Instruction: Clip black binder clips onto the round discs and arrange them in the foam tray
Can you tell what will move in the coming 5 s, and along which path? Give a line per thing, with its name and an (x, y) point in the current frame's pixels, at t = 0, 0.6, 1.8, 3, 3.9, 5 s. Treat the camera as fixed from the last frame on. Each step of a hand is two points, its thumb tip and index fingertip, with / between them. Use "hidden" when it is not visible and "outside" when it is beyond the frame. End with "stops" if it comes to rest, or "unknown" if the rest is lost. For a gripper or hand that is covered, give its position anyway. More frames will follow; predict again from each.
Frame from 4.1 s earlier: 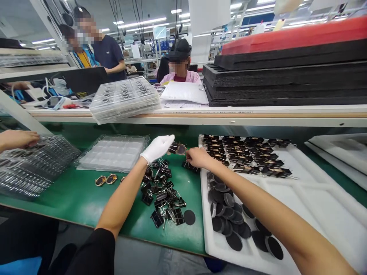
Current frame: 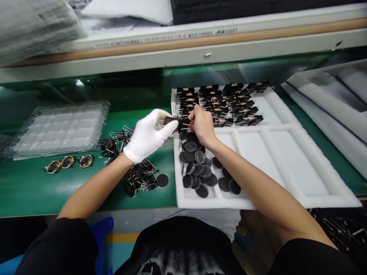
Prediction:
gold watch case with black disc: (175, 122) (189, 131) (182, 142) (184, 140) (182, 138) (182, 137)
black binder clip: (169, 121) (178, 130) (174, 141) stops
black binder clip: (184, 124) (199, 132) (191, 143) (194, 140) (193, 139) (191, 137)
left hand: (176, 123)/(171, 120) (180, 135)/(179, 135) (185, 143)/(183, 143) (184, 141)/(184, 138) (183, 140)/(185, 141) (181, 136)/(183, 135)
right hand: (198, 93)/(187, 118) (195, 127)/(194, 135) (195, 120)/(197, 143) (197, 113)/(191, 132) (201, 112)/(190, 128) (201, 109)/(191, 134)

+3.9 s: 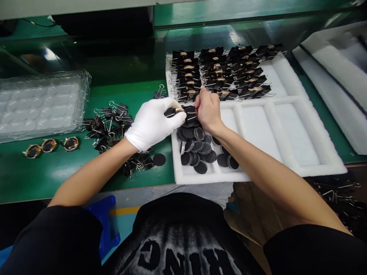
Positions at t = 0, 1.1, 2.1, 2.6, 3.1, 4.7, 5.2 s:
gold watch case with black disc: (179, 112) (179, 111) (295, 44) (285, 48) (278, 51) (273, 51) (273, 51)
black binder clip: (170, 112) (171, 114) (283, 45) (273, 50) (267, 54) hidden hidden
black binder clip: (190, 115) (189, 111) (308, 46) (296, 49) (288, 51) hidden hidden
left hand: (180, 115)/(182, 116) (178, 108)/(180, 109) (126, 103)/(128, 92) unknown
right hand: (202, 80)/(187, 103) (203, 73)/(188, 108) (295, 53)/(290, 44) unknown

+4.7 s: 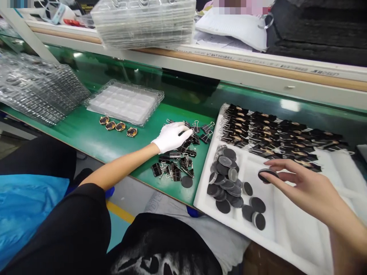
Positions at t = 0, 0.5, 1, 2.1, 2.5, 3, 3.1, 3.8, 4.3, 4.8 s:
gold watch case: (132, 132) (132, 132) (141, 131) (184, 135) (248, 160) (251, 159) (247, 159) (256, 164) (256, 167) (246, 166)
black round disc: (268, 176) (267, 174) (266, 171) (245, 159) (248, 162) (251, 160) (247, 160) (258, 165) (257, 170) (246, 169)
black binder clip: hidden hidden hidden hidden hidden hidden hidden (198, 130) (244, 136) (234, 154)
left hand: (190, 130)/(189, 132) (135, 136)/(130, 123) (145, 136)/(138, 127) (179, 136)/(175, 136) (248, 153)/(237, 157) (250, 157)/(229, 166) (248, 156)/(228, 162) (199, 132)/(196, 131) (236, 131)/(223, 136) (226, 163)/(205, 149)

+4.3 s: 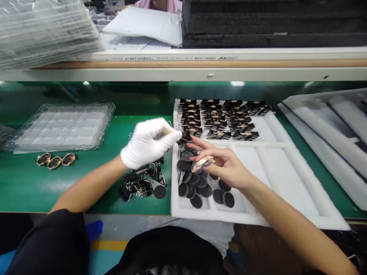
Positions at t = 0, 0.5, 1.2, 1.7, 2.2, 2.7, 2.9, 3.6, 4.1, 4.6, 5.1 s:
gold watch case: (202, 163) (196, 164) (206, 143) (203, 148) (219, 140) (201, 150) (197, 157) (198, 164) (204, 159) (204, 165) (202, 159)
black round disc: (204, 165) (197, 167) (207, 143) (204, 148) (222, 140) (203, 150) (197, 157) (198, 166) (205, 159) (205, 166) (202, 159)
black binder clip: (185, 136) (188, 153) (190, 150) (194, 151) (215, 151) (204, 161) (197, 166) hidden hidden (212, 167) (213, 161)
black binder clip: hidden hidden hidden hidden (169, 138) (169, 135) (181, 137) (187, 159) (191, 152) (197, 161) (193, 159)
left hand: (176, 133)/(169, 141) (184, 164)/(162, 157) (182, 155)/(161, 155) (187, 157)/(165, 159) (166, 121)/(161, 131) (173, 130)/(164, 133) (175, 127)/(166, 136) (191, 155)/(171, 157) (185, 149)/(165, 151) (189, 162)/(170, 162) (197, 154)/(182, 164)
right hand: (199, 166)/(195, 161) (191, 166)/(186, 166) (206, 145)/(203, 143) (201, 149)/(199, 150) (218, 137)/(214, 139) (202, 147)/(196, 148) (197, 157)/(189, 152) (196, 165)/(190, 166) (197, 161)/(200, 165) (196, 172)/(198, 171) (199, 171)/(202, 140)

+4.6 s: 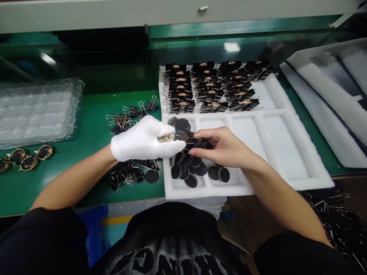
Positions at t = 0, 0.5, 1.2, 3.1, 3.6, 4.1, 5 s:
gold watch case: (197, 144) (194, 137) (293, 74) hidden hidden hidden hidden
black round disc: (197, 145) (194, 137) (292, 76) hidden hidden hidden hidden
black binder clip: (206, 145) (207, 138) (310, 71) hidden hidden hidden hidden
black binder clip: (188, 141) (182, 138) (279, 77) hidden hidden hidden hidden
gold watch case: (44, 152) (44, 152) (44, 152) (31, 161) hidden hidden (188, 141)
black round disc: hidden hidden hidden hidden hidden (188, 128) (190, 139)
left hand: (178, 143)/(155, 145) (188, 132)/(171, 146) (179, 132)/(179, 118) (51, 163)/(44, 162) unknown
right hand: (187, 153)/(190, 151) (191, 151)/(193, 112) (287, 82)/(283, 75) unknown

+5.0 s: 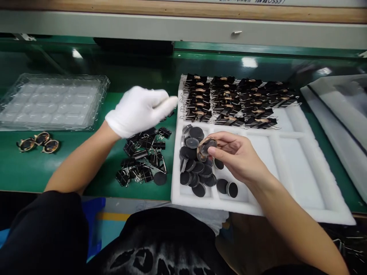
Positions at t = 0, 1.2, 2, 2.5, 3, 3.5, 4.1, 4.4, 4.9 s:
gold watch case: (206, 149) (199, 163) (228, 131) (222, 137) (247, 127) (229, 134) (210, 147) (210, 150) (209, 156)
black round disc: (208, 148) (200, 166) (226, 130) (220, 136) (242, 126) (222, 134) (210, 149) (210, 151) (208, 159)
black binder clip: (169, 113) (191, 151) (206, 138) (209, 140) (228, 133) (218, 144) (208, 134) (208, 136) (206, 143)
black binder clip: hidden (171, 110) (171, 110) (171, 110) (171, 110) (174, 112) (191, 131) (195, 134) (198, 143)
left hand: (176, 107)/(162, 116) (192, 158)/(169, 150) (197, 137)/(172, 142) (198, 139)/(177, 144) (174, 93)/(170, 95) (177, 104)/(167, 107) (198, 137)/(178, 137) (200, 144)/(178, 142) (193, 146)/(173, 145)
right hand: (205, 150)/(204, 141) (197, 168)/(193, 163) (223, 131)/(226, 126) (217, 138)/(218, 132) (237, 125)/(236, 125) (223, 134)/(211, 132) (209, 149)/(204, 144) (208, 150)/(202, 147) (208, 160)/(202, 157)

